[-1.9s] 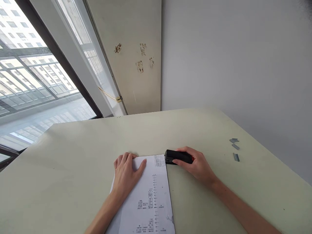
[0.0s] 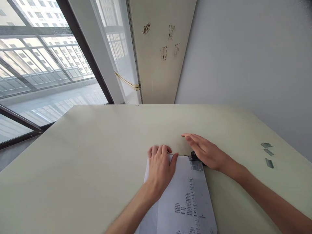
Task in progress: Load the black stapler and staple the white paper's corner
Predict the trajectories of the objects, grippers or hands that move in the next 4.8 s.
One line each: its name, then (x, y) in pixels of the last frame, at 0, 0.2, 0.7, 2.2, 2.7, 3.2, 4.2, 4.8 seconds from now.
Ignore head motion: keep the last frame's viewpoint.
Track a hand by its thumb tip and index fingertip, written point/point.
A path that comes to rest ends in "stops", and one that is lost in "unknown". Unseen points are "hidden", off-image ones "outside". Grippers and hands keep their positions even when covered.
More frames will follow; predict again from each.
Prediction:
black stapler: (196, 157) (193, 158) (193, 158) (192, 158) (192, 158) (219, 158) (197, 156) (209, 156)
white printed paper: (178, 196) (178, 197) (178, 196) (178, 196) (178, 196) (179, 193) (174, 196) (169, 190)
left hand: (176, 153)/(173, 155) (176, 154)/(173, 155) (175, 154)/(173, 155) (175, 155)/(172, 155) (175, 155)/(173, 156) (173, 155)/(173, 156) (170, 153)/(168, 156) (157, 142)/(156, 148)
right hand: (187, 138)/(180, 138) (182, 138)/(178, 142) (183, 139)/(178, 142) (181, 139)/(179, 141) (182, 139)/(179, 140) (180, 140)/(178, 139) (194, 135)/(185, 141) (217, 176)/(207, 169)

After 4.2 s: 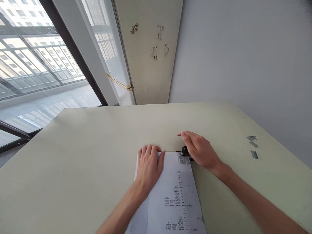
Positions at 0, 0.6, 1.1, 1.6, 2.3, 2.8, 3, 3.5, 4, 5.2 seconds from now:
black stapler: (187, 153) (198, 152) (195, 151) (192, 150) (166, 147) (170, 148) (170, 149) (169, 148) (169, 148) hidden
white printed paper: (167, 194) (160, 188) (219, 185) (249, 178) (225, 158) (228, 155) stops
left hand: (162, 152)/(161, 155) (148, 142)/(147, 148) (163, 135)/(164, 133) (188, 151)/(188, 145) (159, 150)/(157, 148) (163, 154)/(159, 151) (157, 154)/(159, 141) (141, 132)/(147, 139) (136, 132)/(143, 137) (142, 141)/(149, 137)
right hand: (184, 133)/(177, 139) (205, 170)/(197, 164) (243, 171)/(239, 172) (270, 153)/(263, 156) (213, 153)/(212, 141) (185, 139)/(179, 140) (183, 138)/(176, 142) (184, 139)/(176, 144) (182, 139)/(175, 145) unknown

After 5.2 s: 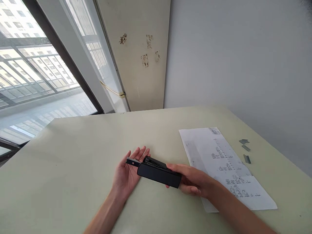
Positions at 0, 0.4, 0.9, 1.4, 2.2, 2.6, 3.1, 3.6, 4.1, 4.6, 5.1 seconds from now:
black stapler: hidden (171, 148) (165, 153) (165, 154) (165, 154) (165, 154) (165, 154) (165, 154) (165, 154) (167, 157) (131, 138)
white printed paper: (221, 167) (221, 167) (221, 167) (221, 167) (221, 167) (221, 167) (214, 166) (206, 173) (206, 179) (204, 176) (166, 164)
short staple strip: hidden (137, 163) (150, 168) (162, 175) (221, 135) (239, 151) (239, 163) stops
longer staple strip: (247, 159) (247, 159) (247, 159) (247, 159) (247, 159) (247, 159) (246, 156) (228, 160) (210, 164) (208, 160) (172, 152)
left hand: (133, 153)/(140, 148) (134, 152)/(141, 150) (146, 154)/(158, 157) (155, 157)/(170, 159) (151, 155)/(166, 163) (151, 154)/(166, 164) (153, 156)/(165, 166) (157, 163)/(168, 171) (163, 171)/(167, 178) (167, 159)/(168, 149) (132, 140)/(128, 134)

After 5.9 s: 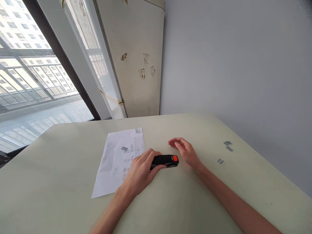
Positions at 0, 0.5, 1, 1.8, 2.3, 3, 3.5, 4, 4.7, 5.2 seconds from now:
black stapler: (163, 161) (171, 162) (171, 161) (169, 153) (135, 131) (126, 131) stops
white printed paper: (120, 161) (120, 161) (120, 161) (119, 168) (116, 175) stops
left hand: (163, 163)/(161, 157) (169, 170)/(164, 155) (153, 174)/(142, 154) (141, 194)/(144, 169) (139, 214)/(143, 187) (147, 201)/(154, 187) (167, 180)/(170, 180) stops
right hand: (175, 140)/(170, 141) (179, 147)/(174, 148) (178, 146)/(172, 152) (168, 156)/(170, 152) (134, 133)/(137, 129) (165, 141)/(163, 141) (181, 142)/(178, 145) (179, 143)/(178, 147) (179, 143)/(177, 147) (189, 139)/(187, 141)

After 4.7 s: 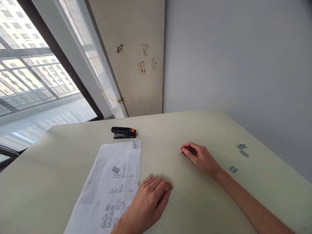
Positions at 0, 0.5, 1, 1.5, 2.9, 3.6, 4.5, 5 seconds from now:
black stapler: (124, 133) (124, 133) (124, 133) (129, 134) (182, 168) (183, 170) (184, 169) (183, 166)
left hand: (167, 191)/(172, 193) (168, 192)/(173, 193) (167, 193)/(172, 194) (131, 140)/(133, 133) (175, 176)/(173, 157) (168, 181)/(168, 166) (163, 179)/(164, 178) (124, 169)/(128, 159)
right hand: (183, 149)/(181, 152) (195, 143)/(192, 145) (202, 139)/(200, 142) (195, 144)/(194, 146) (190, 149)/(187, 152) (197, 166)/(186, 160) (190, 178)/(181, 169) (187, 172)/(181, 165)

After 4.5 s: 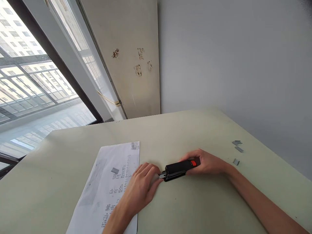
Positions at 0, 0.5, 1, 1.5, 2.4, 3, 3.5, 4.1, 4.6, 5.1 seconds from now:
white printed paper: (110, 185) (110, 185) (110, 185) (115, 189) stops
longer staple strip: (115, 171) (115, 171) (115, 172) (122, 163) (144, 162) (147, 161) (154, 171) (156, 173) (157, 176) (162, 183)
left hand: (160, 178)/(162, 177) (123, 170)/(126, 160) (114, 175)/(116, 169) (120, 165)/(120, 164) (143, 160)/(147, 163) (149, 163)/(150, 160) (155, 173)/(158, 170) (157, 175)/(158, 171) (153, 177)/(153, 179) (163, 190)/(163, 184)
right hand: (187, 175)/(179, 167) (184, 170)/(179, 163) (183, 169)/(179, 162) (183, 169)/(179, 162) (183, 170)/(178, 162) (183, 169)/(178, 163) (183, 169)/(178, 162) (183, 169)/(178, 163) (183, 170)/(178, 163) (182, 174)/(177, 168)

